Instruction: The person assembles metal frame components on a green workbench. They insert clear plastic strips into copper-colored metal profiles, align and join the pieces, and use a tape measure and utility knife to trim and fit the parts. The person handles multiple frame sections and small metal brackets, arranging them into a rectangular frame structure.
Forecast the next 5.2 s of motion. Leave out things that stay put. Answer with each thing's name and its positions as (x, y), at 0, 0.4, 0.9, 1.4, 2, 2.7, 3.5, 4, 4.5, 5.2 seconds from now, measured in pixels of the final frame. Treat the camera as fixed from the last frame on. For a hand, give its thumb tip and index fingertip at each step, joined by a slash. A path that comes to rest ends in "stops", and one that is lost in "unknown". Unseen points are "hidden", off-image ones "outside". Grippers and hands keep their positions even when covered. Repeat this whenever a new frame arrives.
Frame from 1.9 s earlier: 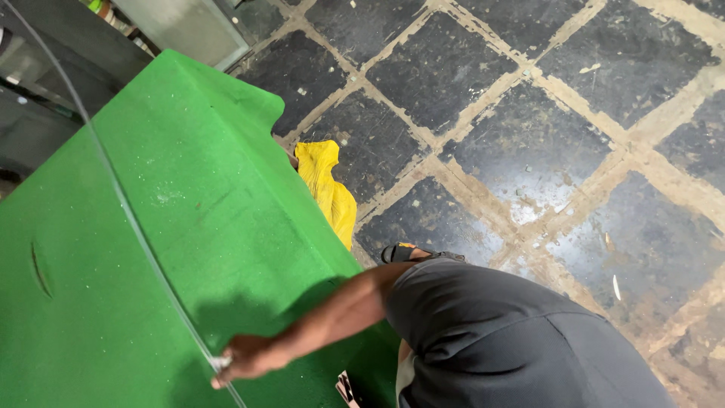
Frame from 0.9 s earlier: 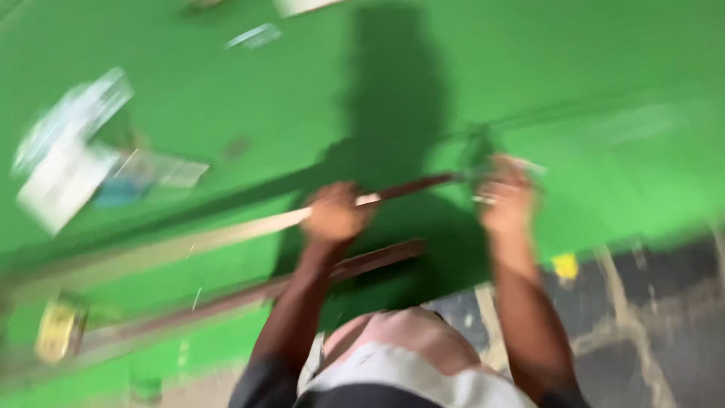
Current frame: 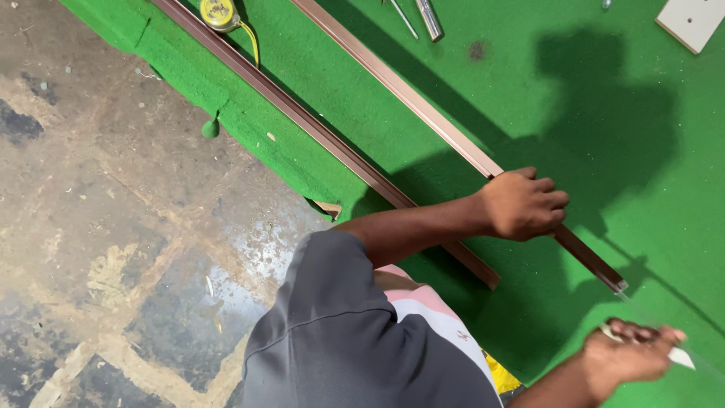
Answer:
clear plastic strip: (699, 363) (690, 360) (689, 361) (684, 342) stops
white utility knife: (663, 349) (643, 333) (617, 319) (583, 317) (620, 331) (627, 298) (618, 292) (643, 293) (671, 286) outside
long copper metal profile: (413, 100) (412, 96) (412, 95) (412, 101) (436, 146) (436, 146) (436, 146) (436, 146) (425, 152) (418, 145)
left hand: (549, 235)/(545, 217) (550, 238)/(546, 217) (550, 237)/(545, 218) (536, 226)/(535, 213) (428, 267)/(404, 267) (390, 227)/(388, 231) (389, 228)/(388, 231) (398, 291)/(400, 283) (568, 260)/(575, 241) (560, 265)/(562, 245)
right hand: (684, 340)/(659, 334) (662, 318)/(638, 313) (639, 301)/(618, 303) (606, 312)/(595, 309) (552, 314)/(558, 314) (565, 285)/(582, 279) (558, 278)/(566, 275) (558, 280)/(564, 274) (568, 281)/(567, 278) (612, 287)/(618, 283)

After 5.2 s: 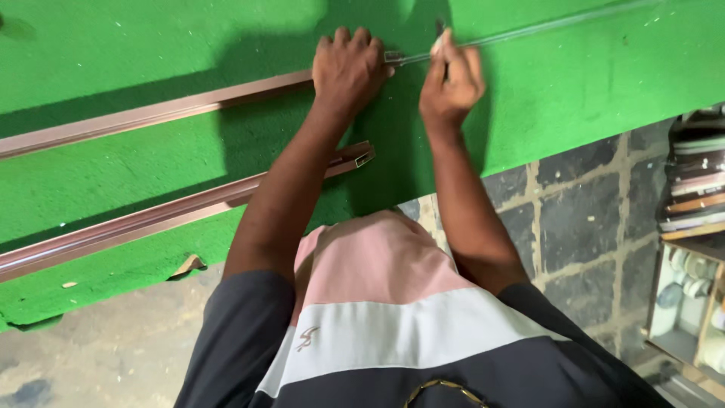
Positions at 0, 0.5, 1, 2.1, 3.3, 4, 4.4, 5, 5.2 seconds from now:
clear plastic strip: (532, 29) (586, 59) outside outside outside (614, 116) (531, 94) (429, 124) (463, 117)
white utility knife: (439, 43) outside outside outside outside outside outside outside (346, 45)
long copper metal profile: (187, 107) (167, 111) (168, 202) (174, 267) (184, 270) (162, 142) (156, 140) (156, 140) (165, 138)
left hand: (389, 69)/(371, 48) (408, 82)/(381, 63) (474, 188)/(426, 184) (492, 246)/(431, 257) (485, 206)/(425, 202) (381, 122)/(382, 96) (320, 136)/(321, 148) (279, 142)/(269, 142) (283, 144)/(271, 145)
right hand: (435, 45)/(435, 35) (444, 66)/(439, 52) (515, 155)/(499, 139) (564, 206)/(523, 202) (556, 134)/(584, 170) (387, 125)/(404, 123) (392, 68)/(392, 72) outside (363, 43)/(367, 38)

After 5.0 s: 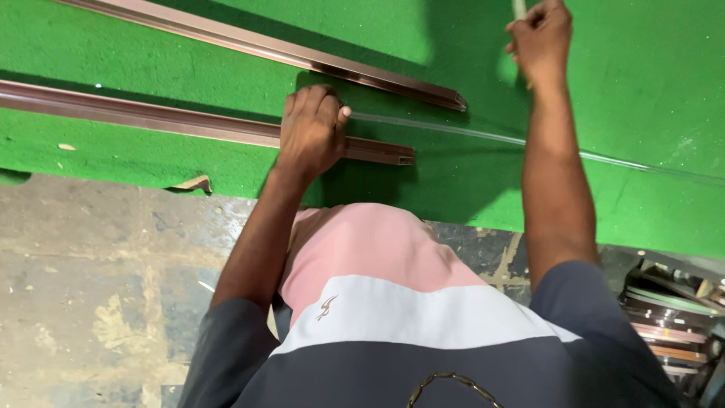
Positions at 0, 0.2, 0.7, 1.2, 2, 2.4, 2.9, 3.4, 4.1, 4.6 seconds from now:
clear plastic strip: (510, 139) (542, 145) (528, 143) (532, 165) (540, 171) (517, 191) (496, 220) (440, 287) (257, 220) (32, 160)
white utility knife: (520, 10) (442, 57) (401, 87) (400, 93) (433, 115) (407, 196) (362, 237) (314, 279) (194, 188) outside
long copper metal profile: (266, 45) (268, 46) (267, 43) (277, 38) (314, 64) outside stops
left hand: (348, 108)/(338, 104) (348, 112)/(337, 109) (342, 108)/(326, 117) (346, 116)/(334, 129) (361, 134)/(357, 132) (346, 182)/(340, 185) (257, 223)/(266, 217) (263, 241)/(256, 231) (136, 254)/(149, 249) (68, 242)/(75, 237)
right hand: (518, 26)/(528, 26) (452, 65)/(459, 61) (410, 94)/(403, 88) (412, 96)/(410, 95) (435, 122)/(436, 115) (416, 198)/(410, 176) (378, 234)/(365, 215) (326, 264)/(312, 258) (212, 195)/(190, 180) outside

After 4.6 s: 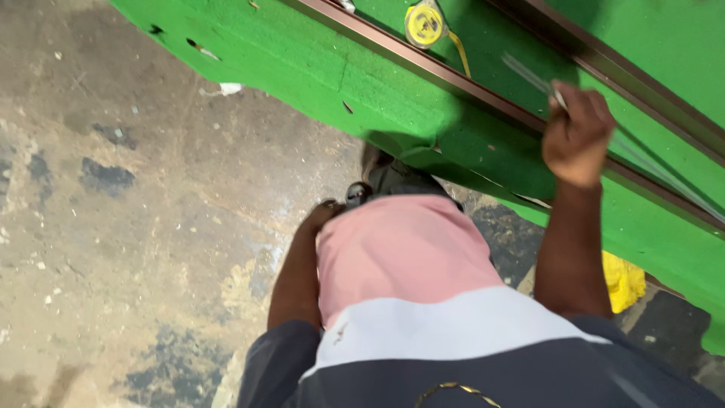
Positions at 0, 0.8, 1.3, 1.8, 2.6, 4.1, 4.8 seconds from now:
clear plastic strip: (646, 159) (579, 82) (547, 67) (475, 9) (494, 28) (509, 90) (514, 83)
white utility knife: (561, 101) (516, 38) (493, 25) (502, 25) hidden (436, 70) (411, 57)
long copper metal profile: (498, 104) (420, 106) (370, 107) (374, 92) (333, 15) stops
yellow tape measure: (425, 25) (425, 25) (425, 25) (425, 25) (429, 33) (464, 27) (464, 27)
left hand: (343, 206)/(337, 203) (381, 73)/(374, 71) (342, 91)/(339, 86) (357, 89)/(350, 85) (415, 57)/(428, 33) (343, 12)/outside (350, 14)/outside
right hand: (559, 99)/(556, 88) (515, 41)/(510, 25) (495, 32)/(484, 7) (505, 34)/(492, 11) (510, 48)/(507, 40) (439, 73)/(432, 69) (409, 59)/(405, 57)

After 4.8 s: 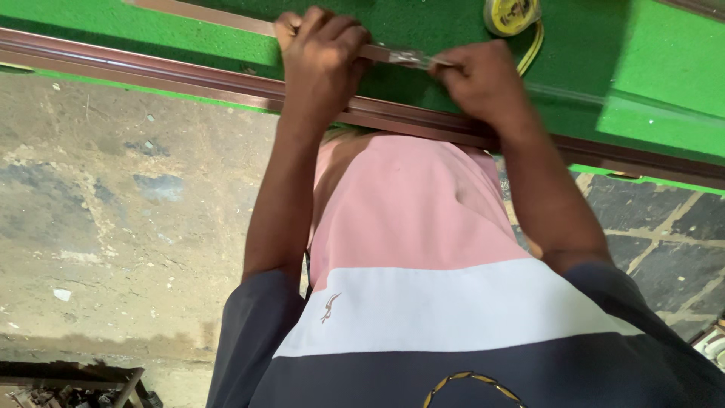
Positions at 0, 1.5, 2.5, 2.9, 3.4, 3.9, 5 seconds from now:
clear plastic strip: (589, 99) (657, 114) (650, 57) stops
white utility knife: (444, 62) (546, 88) (541, 28) (557, 9) (506, 56) (496, 55) (495, 29)
short copper metal profile: (266, 27) (308, 33) (310, 41) (321, 43) (335, 37) stops
yellow tape measure: (512, 14) (512, 14) (513, 6) (522, 3) (529, 3) stops
left hand: (362, 47)/(363, 34) (367, 53)/(364, 40) (402, 65)/(404, 60) (409, 57)/(410, 55) (421, 38)/(423, 38) (445, 31)/(434, 24) (453, 29)/(440, 23)
right hand: (443, 68)/(436, 62) (549, 88)/(541, 84) (496, 43)/(548, 15) (515, 29)/outside (501, 62)/(508, 55) (486, 72)/(501, 38) (487, 54)/(492, 25)

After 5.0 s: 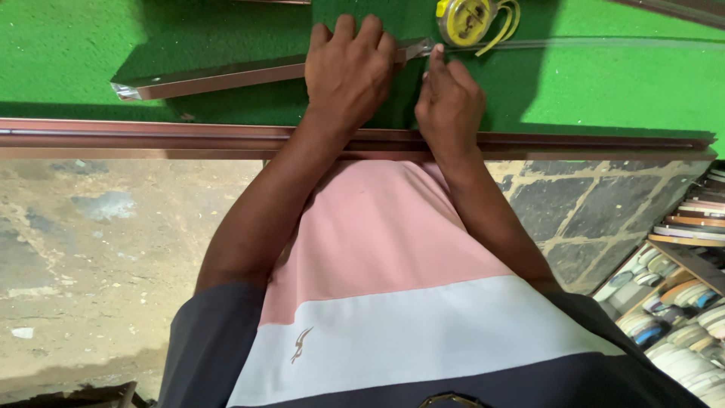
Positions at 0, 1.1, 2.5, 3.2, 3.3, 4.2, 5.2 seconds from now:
clear plastic strip: (583, 42) (641, 115) (644, 125) (556, 99) stops
white utility knife: (434, 57) (432, 54) (432, 54) (406, 7) (407, 2) (361, 119) (354, 120)
short copper metal profile: (272, 71) (272, 137) (211, 167) (202, 91) (205, 91) (234, 86) (238, 85)
left hand: (392, 54)/(378, 50) (381, 144)/(359, 138) (360, 180)/(323, 160) (326, 110)/(292, 75) (327, 109)/(294, 77) (307, 96)/(300, 84) (343, 105)/(302, 80)
right hand: (430, 72)/(431, 44) (463, 141)/(457, 126) (442, 163)/(463, 181) (415, 19)/(412, 6) (415, 14)/(414, 3) (371, 118)/(373, 117) (367, 121)/(367, 119)

